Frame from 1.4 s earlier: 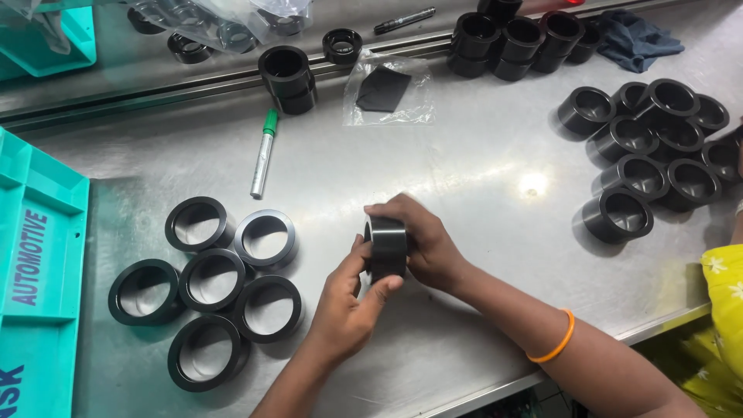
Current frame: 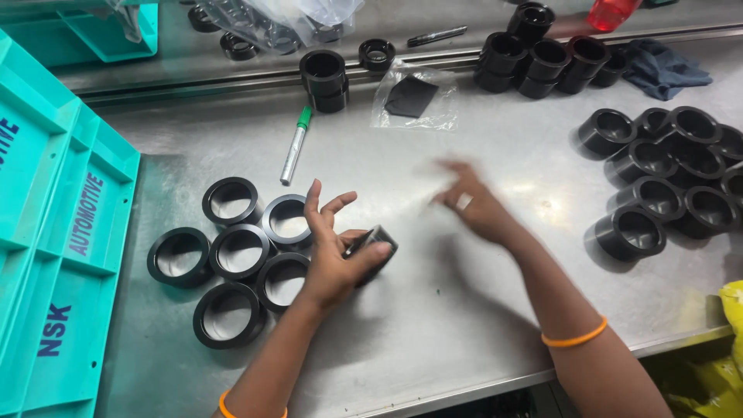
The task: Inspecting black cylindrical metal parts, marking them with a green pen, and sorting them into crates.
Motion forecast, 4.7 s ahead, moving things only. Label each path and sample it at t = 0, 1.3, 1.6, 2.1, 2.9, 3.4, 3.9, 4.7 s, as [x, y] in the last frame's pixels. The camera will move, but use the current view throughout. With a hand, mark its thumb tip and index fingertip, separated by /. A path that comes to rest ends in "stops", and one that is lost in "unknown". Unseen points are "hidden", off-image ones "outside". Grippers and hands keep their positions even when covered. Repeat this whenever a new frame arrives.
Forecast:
black metal ring: [370, 255] [288, 254] stops
black metal ring: [650, 202] [396, 238] [395, 233] [397, 234] [351, 238] [376, 238] [323, 223] [327, 222]
black metal ring: [630, 235] [630, 235] [630, 235] [630, 235] [630, 235] [630, 235] [501, 182] [403, 238]
left hand: [380, 248]/[318, 184] [408, 262]/[408, 244] [410, 262]/[408, 251] [411, 271]/[409, 250] [302, 217]/[350, 201] [395, 246]/[334, 167] [361, 236]/[338, 200] [418, 271]/[419, 252]
right hand: [452, 201]/[449, 200] [391, 234]/[382, 205] [387, 233]/[379, 210] [387, 234]/[377, 222] [388, 259]/[372, 235] [505, 165]/[504, 164] [485, 188]/[482, 165] [401, 235]/[389, 221]

